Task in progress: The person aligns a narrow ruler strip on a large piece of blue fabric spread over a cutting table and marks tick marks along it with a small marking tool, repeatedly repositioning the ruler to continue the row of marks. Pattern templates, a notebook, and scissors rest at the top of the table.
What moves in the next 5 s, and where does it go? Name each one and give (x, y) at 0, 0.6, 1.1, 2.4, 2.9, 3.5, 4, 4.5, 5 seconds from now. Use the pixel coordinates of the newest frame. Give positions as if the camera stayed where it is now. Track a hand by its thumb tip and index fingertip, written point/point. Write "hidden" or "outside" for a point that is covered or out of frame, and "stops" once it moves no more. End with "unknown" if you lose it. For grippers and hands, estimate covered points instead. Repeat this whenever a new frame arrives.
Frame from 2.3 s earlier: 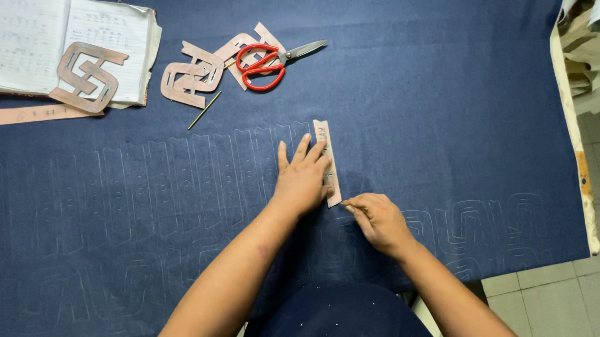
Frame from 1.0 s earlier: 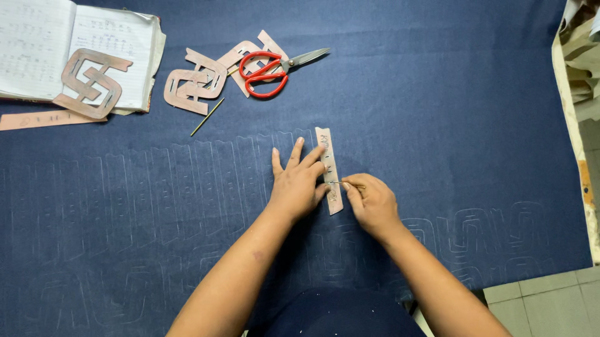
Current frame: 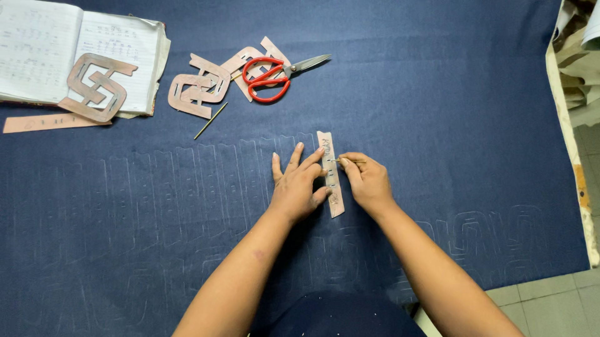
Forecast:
narrow pink ruler strip with slots: (330, 174) (337, 178) (362, 174) (358, 174) (353, 171) (351, 170) (351, 168) stops
small thin gold marking tool: (339, 161) (370, 184) (379, 197) (374, 196) (369, 176) (366, 187) (367, 186) (359, 156) (346, 147)
left hand: (328, 193)/(323, 178) (334, 200)/(333, 175) (358, 199)/(358, 170) (357, 203)/(356, 178) (351, 199)/(348, 178) (352, 197)/(346, 167) (352, 198)/(350, 170) (363, 195)/(345, 167) (361, 195)/(356, 180)
right hand: (344, 159)/(341, 155) (374, 189)/(365, 176) (373, 214)/(369, 186) (369, 214)/(365, 184) (372, 192)/(363, 167) (363, 211)/(359, 174) (362, 210)/(359, 173) (363, 159)/(359, 155) (347, 148)/(344, 146)

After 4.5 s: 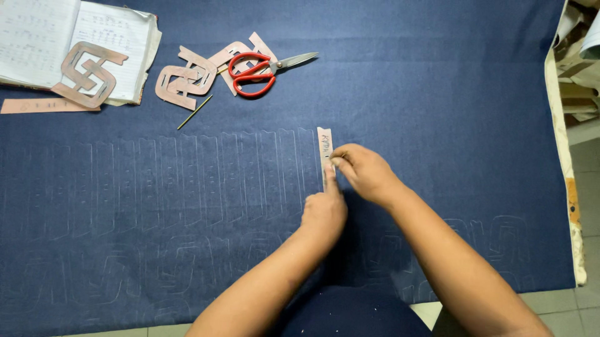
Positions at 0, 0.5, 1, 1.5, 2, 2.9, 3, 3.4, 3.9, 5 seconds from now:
narrow pink ruler strip with slots: (327, 166) (329, 165) (331, 156) (333, 159) (336, 175) (336, 175) (336, 174) (338, 177) (339, 177) (344, 180)
small thin gold marking tool: (333, 157) (323, 148) (327, 123) (341, 130) (351, 212) (341, 206) (339, 190) (347, 187) (347, 178) (374, 188)
left hand: (339, 196)/(324, 168) (337, 196)/(334, 181) (339, 184)/(335, 178) (338, 195)/(337, 180) (337, 200)/(336, 170) (329, 183)/(339, 172) (329, 180)/(338, 172) (335, 194)/(336, 175) (336, 195)/(333, 184) (343, 208)/(340, 176)
right hand: (336, 160)/(334, 156) (323, 150)/(321, 147) (323, 123)/(322, 121) (338, 128)/(338, 126) (353, 216)/(352, 211) (341, 208)/(339, 205) (339, 193)/(337, 189) (355, 186)/(351, 184) (351, 179)/(349, 175) (378, 196)/(371, 184)

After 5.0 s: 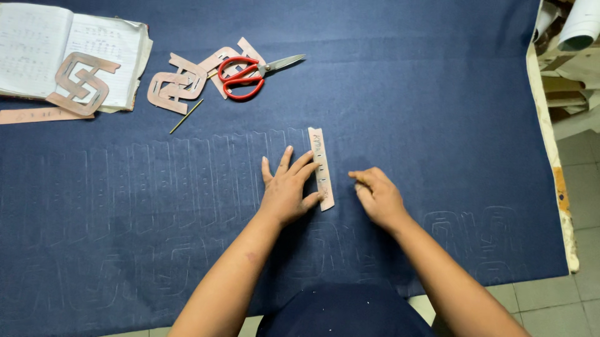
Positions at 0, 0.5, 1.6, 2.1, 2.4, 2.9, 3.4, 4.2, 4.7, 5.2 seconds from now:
narrow pink ruler strip with slots: (322, 168) (338, 167) (338, 167) (334, 160) (334, 156) (333, 153) (333, 148) (337, 152) (337, 158) (337, 160)
small thin gold marking tool: (352, 175) (354, 192) (353, 193) (333, 146) (327, 158) (325, 133) (323, 122) (340, 114) (352, 189) (354, 194)
left hand: (322, 197)/(318, 165) (336, 192)/(333, 161) (338, 204)/(334, 163) (342, 190)/(333, 163) (340, 191)/(333, 172) (340, 185)/(329, 158) (343, 183)/(337, 173) (339, 179)/(337, 166) (335, 186)/(335, 162) (334, 193)/(335, 155)
right hand: (356, 183)/(349, 171) (350, 205)/(349, 178) (347, 205)/(346, 179) (333, 151)/(331, 145) (328, 161)/(329, 160) (324, 136)/(327, 136) (321, 121)/(323, 121) (337, 110)/(339, 110) (353, 192)/(353, 188) (357, 196)/(355, 194)

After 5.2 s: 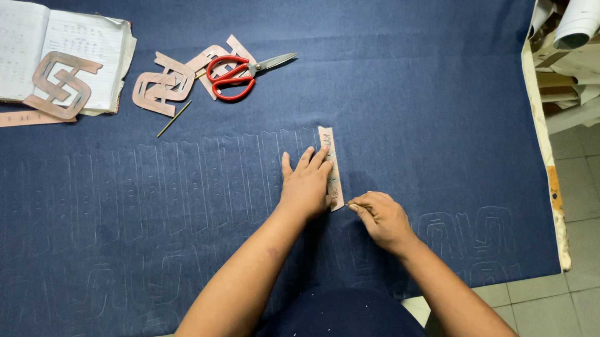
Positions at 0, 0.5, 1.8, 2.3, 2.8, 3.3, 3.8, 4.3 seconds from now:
narrow pink ruler strip with slots: (332, 168) (332, 169) (329, 167) (327, 168) (326, 167) (336, 169) (350, 165) (353, 166)
small thin gold marking tool: (350, 205) (338, 213) (336, 177) (337, 163) (341, 155) (371, 159) (389, 187) (397, 184)
left hand: (330, 203)/(330, 163) (328, 196)/(328, 169) (325, 187)/(322, 173) (324, 188)/(317, 176) (324, 189)/(321, 170) (337, 191)/(330, 161) (355, 188)/(347, 153) (357, 189)/(347, 153)
right hand: (353, 207)/(351, 204) (341, 217)/(339, 212) (343, 174)/(340, 173) (342, 161)/(337, 160) (339, 154)/(337, 151) (373, 166)/(366, 158) (391, 189)/(390, 173) (397, 186)/(400, 168)

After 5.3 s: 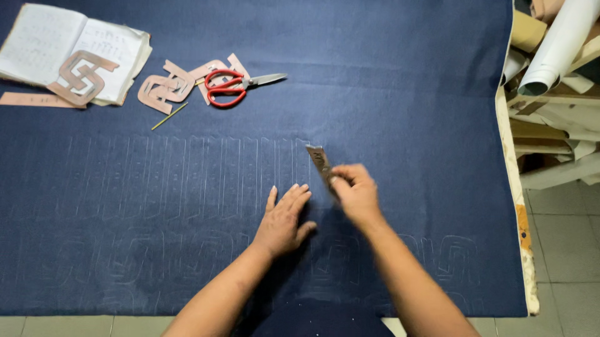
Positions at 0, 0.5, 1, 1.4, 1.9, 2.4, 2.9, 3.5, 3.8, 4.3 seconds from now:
narrow pink ruler strip with slots: (324, 170) (326, 199) (319, 186) (319, 183) (318, 180) (317, 179) (316, 179) (317, 178) (318, 176) (316, 173)
small thin gold marking tool: (343, 207) (338, 213) (331, 203) (334, 202) (333, 201) (332, 201) (331, 202) (333, 178) (318, 165) (308, 155)
left hand: (313, 226)/(309, 193) (312, 213)/(315, 188) (312, 206)/(312, 176) (313, 203)/(313, 174) (313, 200)/(316, 175) (309, 193)/(316, 173) (311, 206)/(313, 174) (313, 204)/(318, 185) (323, 206)/(316, 180) (324, 201)/(317, 186)
right hand: (333, 179)/(332, 173) (337, 227)/(335, 204) (326, 216)/(326, 188) (325, 223)/(327, 184) (322, 219)/(326, 185) (320, 218)/(325, 184) (318, 217)/(324, 184) (330, 185)/(330, 175) (316, 168)/(317, 168) (306, 156)/(308, 155)

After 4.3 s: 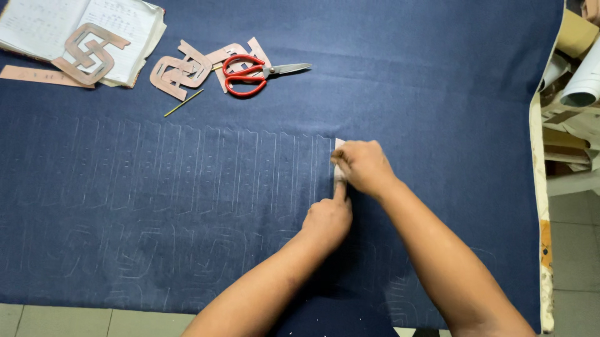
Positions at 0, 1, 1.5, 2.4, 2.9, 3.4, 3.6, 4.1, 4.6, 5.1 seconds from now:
narrow pink ruler strip with slots: (339, 175) (341, 167) (341, 181) (340, 184) (339, 182) (340, 182) (340, 183) (340, 183) (341, 183) (358, 187)
small thin gold marking tool: (335, 157) (352, 137) (353, 212) (342, 228) (340, 189) (349, 194) (349, 187) (350, 178) (348, 166) (375, 204)
left hand: (346, 206)/(339, 189) (341, 207)/(341, 187) (337, 209)/(340, 185) (337, 211)/(340, 181) (328, 186)/(338, 180) (332, 193)/(334, 185) (332, 194)/(334, 186) (333, 194)/(334, 187) (334, 193)/(335, 189) (350, 215)/(351, 181)
right hand: (333, 158)/(335, 157) (350, 135)/(350, 132) (354, 214)/(351, 209) (345, 233)/(340, 226) (338, 192)/(337, 187) (349, 195)/(349, 192) (352, 189)/(351, 187) (352, 178)/(351, 175) (350, 165)/(348, 163) (368, 215)/(368, 197)

